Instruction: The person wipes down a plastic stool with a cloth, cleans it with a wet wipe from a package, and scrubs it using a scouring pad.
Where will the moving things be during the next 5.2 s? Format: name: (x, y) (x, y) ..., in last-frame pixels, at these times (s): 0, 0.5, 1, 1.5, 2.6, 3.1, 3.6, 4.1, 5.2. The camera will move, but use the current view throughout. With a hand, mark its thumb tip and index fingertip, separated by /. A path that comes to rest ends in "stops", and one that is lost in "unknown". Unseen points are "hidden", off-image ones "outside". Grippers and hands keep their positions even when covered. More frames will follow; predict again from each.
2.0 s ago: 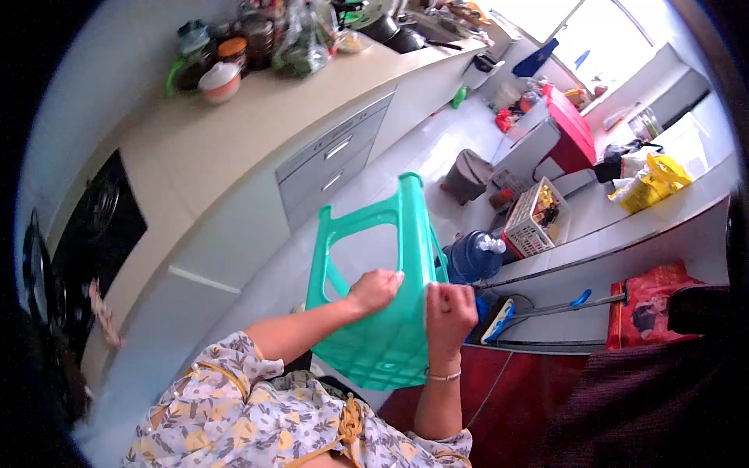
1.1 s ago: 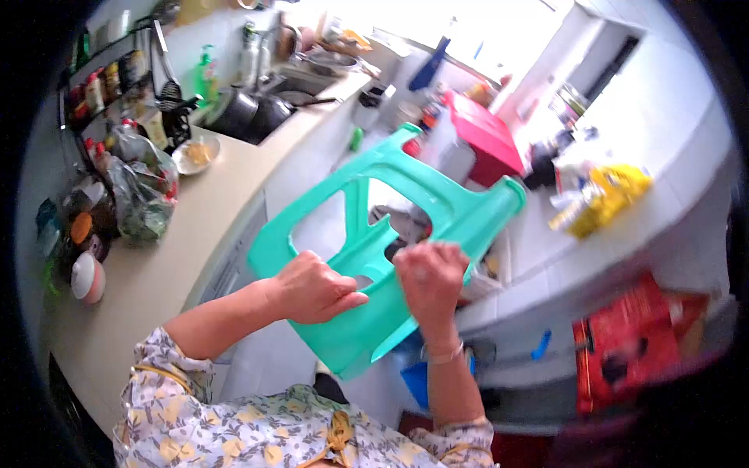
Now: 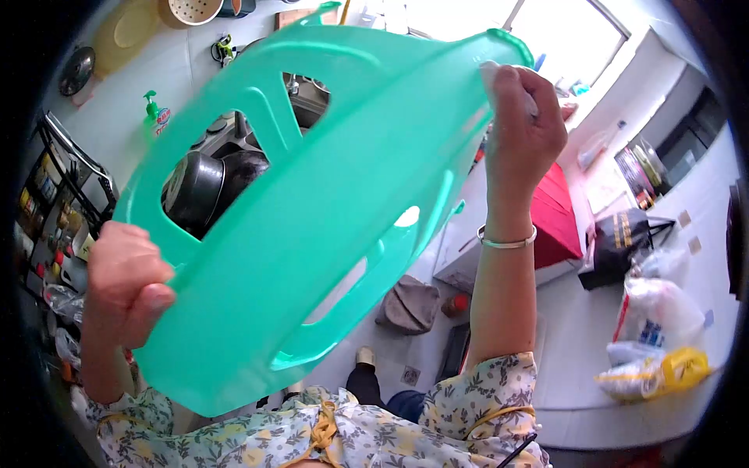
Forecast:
green plastic stool: (322, 205) (303, 139) (277, 84) (284, 52) (280, 65) (347, 38) (357, 33) (357, 37) (310, 361)
crumpled white wet wipe: (527, 103) (420, 128) (364, 119) hidden hidden hidden hidden hidden hidden
steel wool scouring pad: hidden hidden hidden (266, 103) (300, 140) (315, 83) (336, 32) (331, 58) (230, 313)
left hand: (172, 294)/(153, 290) (226, 139)/(180, 181) (244, 53)/(214, 77) (320, 14)/(300, 26) (390, 16)/(383, 27) (380, 22)/(387, 27) (383, 22)/(392, 28) (393, 29)/(399, 32) (453, 385)/(469, 377)
right hand: (501, 73)/(501, 77) (428, 110)/(416, 111) (364, 104)/(357, 106) (305, 143)/(299, 141) (297, 140)/(289, 136) (313, 85)/(307, 82) (331, 37)/(328, 29) (324, 64)/(322, 57) (222, 326)/(199, 340)

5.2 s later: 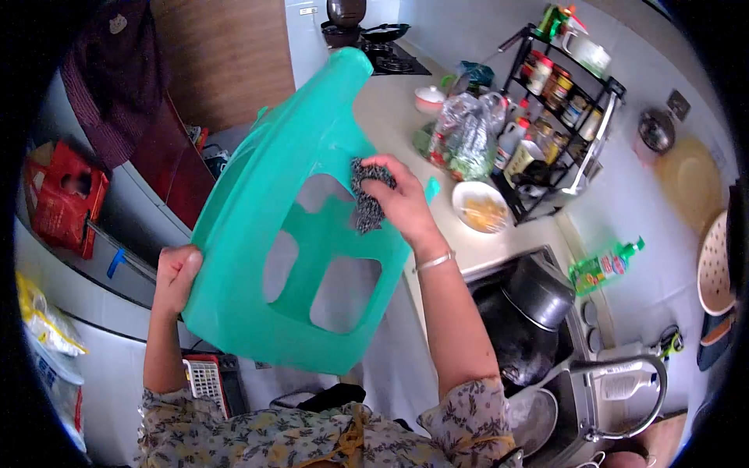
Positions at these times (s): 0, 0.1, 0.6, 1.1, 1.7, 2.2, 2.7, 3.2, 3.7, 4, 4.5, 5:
green plastic stool: (307, 228) (285, 203) (250, 160) (232, 136) (238, 89) (250, 70) (245, 58) (256, 60) (263, 50) (266, 54) (260, 50) (270, 66)
steel wool scouring pad: (370, 193) (351, 156) (257, 120) (248, 104) (249, 70) (263, 54) (263, 59) (269, 57) (280, 52) (293, 62) (275, 54) (273, 51)
left hand: (197, 255)/(188, 276) (184, 239)/(172, 257) (200, 152)/(208, 168) (192, 139)/(201, 150) (208, 94)/(218, 100) (223, 69)/(229, 76) (228, 60)/(236, 63) (237, 62)/(242, 65) (244, 49)/(251, 53) (246, 54)/(253, 58) (250, 52)/(255, 56) (251, 75)/(251, 70)
right hand: (370, 187)/(371, 165) (346, 150)/(348, 133) (250, 127)/(251, 111) (248, 106)/(249, 101) (252, 79)/(251, 74) (265, 61)/(266, 56) (268, 55)/(271, 56) (273, 56)/(276, 55) (284, 52)/(286, 51) (297, 60)/(300, 60) (279, 54)/(280, 52) (275, 53)/(276, 51)

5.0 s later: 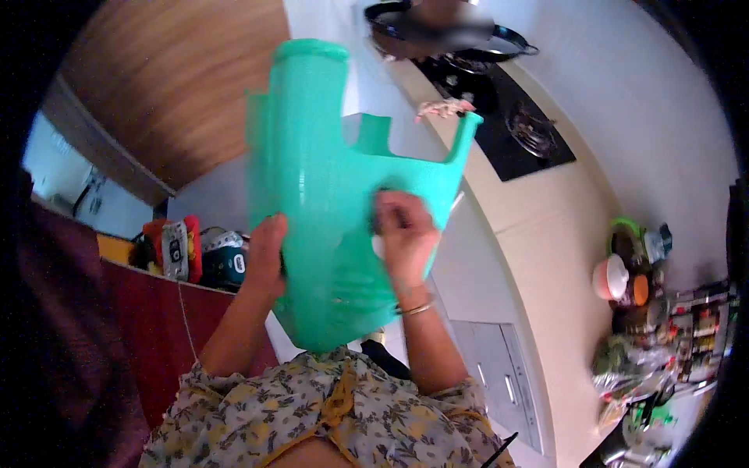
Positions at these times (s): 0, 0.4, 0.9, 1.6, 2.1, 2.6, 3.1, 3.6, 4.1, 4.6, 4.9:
green plastic stool: (345, 205) (344, 206) (331, 198) (338, 195) (303, 191) (261, 206) (247, 202) (300, 190) (305, 215) (310, 203) (320, 204)
steel wool scouring pad: (386, 213) (430, 216) (413, 204) (344, 205) (367, 249) (354, 162) (322, 116) (404, 112) (361, 172) (379, 178) (397, 195)
left hand: (300, 247)/(288, 216) (268, 215)/(291, 210) (262, 209)/(280, 206) (278, 208)/(280, 201) (331, 215)/(319, 204) (319, 230)/(300, 219) (178, 220)/(178, 206) (197, 152)/(207, 143) (221, 169)/(222, 162) (236, 186)/(232, 170) (244, 193)/(238, 174)
right hand: (386, 205)/(389, 200) (430, 207)/(433, 202) (413, 208)/(414, 203) (344, 196)/(349, 191) (366, 225)/(376, 214) (322, 134)/(330, 125) (287, 92)/(290, 76) (400, 81)/(404, 79) (366, 171)/(371, 167) (380, 174)/(383, 169) (393, 183)/(396, 176)

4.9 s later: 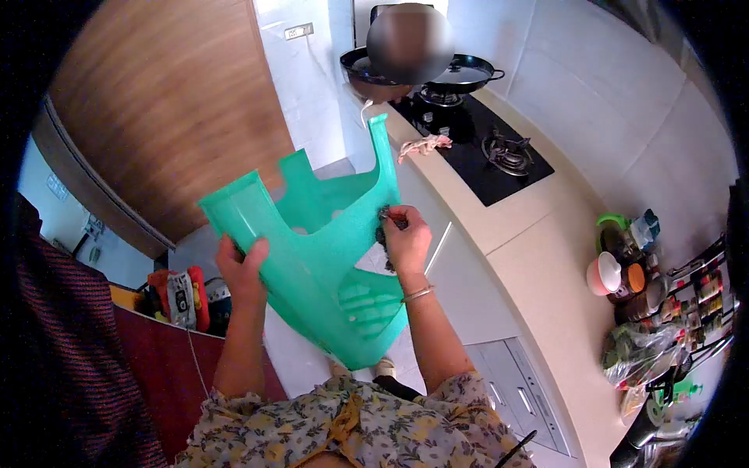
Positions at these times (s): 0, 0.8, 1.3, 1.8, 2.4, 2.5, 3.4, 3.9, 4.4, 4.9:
steel wool scouring pad: (387, 232) (360, 240) (319, 272) (320, 263) (349, 241) (376, 229) (396, 231) (393, 242) (392, 229) (297, 215)
left hand: (256, 240)/(248, 224) (265, 222)/(258, 206) (260, 214)/(253, 206) (260, 218)/(253, 210) (246, 223)/(246, 211) (246, 224)/(246, 211) (253, 235)/(251, 215) (260, 234)/(256, 214) (263, 223)/(258, 210) (282, 212)/(279, 208)
right hand: (383, 221)/(385, 216) (358, 237)/(359, 232) (330, 268)/(326, 266) (331, 276)/(321, 274) (356, 232)/(357, 226) (372, 225)/(373, 220) (400, 222)/(404, 222) (398, 228)/(401, 229) (397, 213)/(398, 214) (295, 206)/(299, 203)

